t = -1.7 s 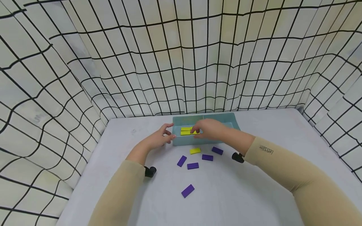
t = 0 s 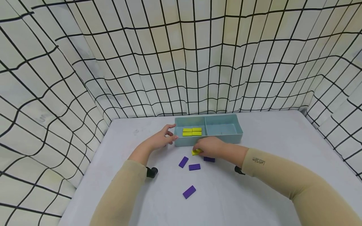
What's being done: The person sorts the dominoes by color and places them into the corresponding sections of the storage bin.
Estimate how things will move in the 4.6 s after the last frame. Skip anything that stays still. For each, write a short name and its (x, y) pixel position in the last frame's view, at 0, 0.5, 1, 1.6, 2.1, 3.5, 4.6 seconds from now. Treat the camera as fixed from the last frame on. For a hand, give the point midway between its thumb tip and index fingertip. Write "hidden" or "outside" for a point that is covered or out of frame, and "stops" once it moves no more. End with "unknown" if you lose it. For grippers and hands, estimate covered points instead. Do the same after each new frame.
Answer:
yellow domino: (196, 152) (197, 152) (197, 143) (198, 131) (193, 131) stops
right hand: (190, 154) (190, 153) (191, 145) (191, 134) (186, 131) (184, 128) (218, 148)

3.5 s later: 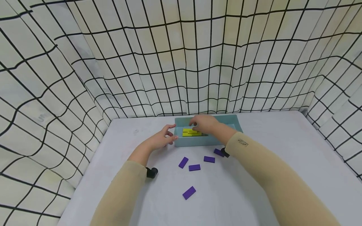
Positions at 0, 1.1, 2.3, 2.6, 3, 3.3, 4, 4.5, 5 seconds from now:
purple domino: (219, 153) (219, 153) (220, 153) (222, 150) (223, 144) (222, 139) (218, 129) (216, 128) (214, 130)
right hand: (184, 128) (218, 149) (213, 154) (215, 151) (215, 146) (215, 140) (210, 129) stops

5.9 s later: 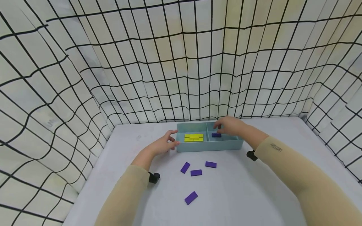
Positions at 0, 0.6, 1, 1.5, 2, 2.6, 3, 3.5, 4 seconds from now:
purple domino: (211, 164) (211, 164) (211, 164) (211, 164) (211, 164) (211, 164) (211, 164) (211, 162) (215, 152)
right hand: (208, 131) (213, 137) (215, 141) (209, 154) (205, 163) (204, 166) (204, 166) (205, 163) (209, 154)

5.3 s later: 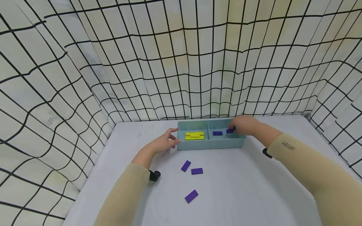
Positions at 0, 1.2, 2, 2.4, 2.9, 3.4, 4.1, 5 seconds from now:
right hand: (224, 131) (221, 130) (220, 128) (220, 134) (216, 141) (205, 151) (191, 161) (189, 172)

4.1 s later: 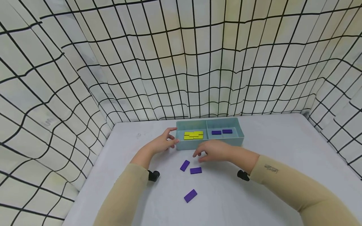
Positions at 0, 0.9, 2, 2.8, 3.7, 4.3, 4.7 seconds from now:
purple domino: (196, 170) (195, 171) (199, 160) (219, 133) stops
right hand: (190, 160) (187, 171) (192, 160) (211, 134) (211, 135) (210, 134) (208, 130)

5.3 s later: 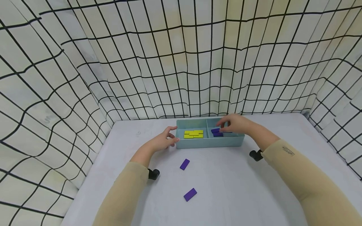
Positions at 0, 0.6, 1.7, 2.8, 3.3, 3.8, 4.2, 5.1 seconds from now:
purple domino: (190, 195) (190, 195) (190, 195) (190, 194) (193, 183) (201, 162) (212, 141) (229, 131)
right hand: (210, 129) (204, 142) (185, 186) (183, 193) (187, 181) (195, 162) (206, 143) (222, 131)

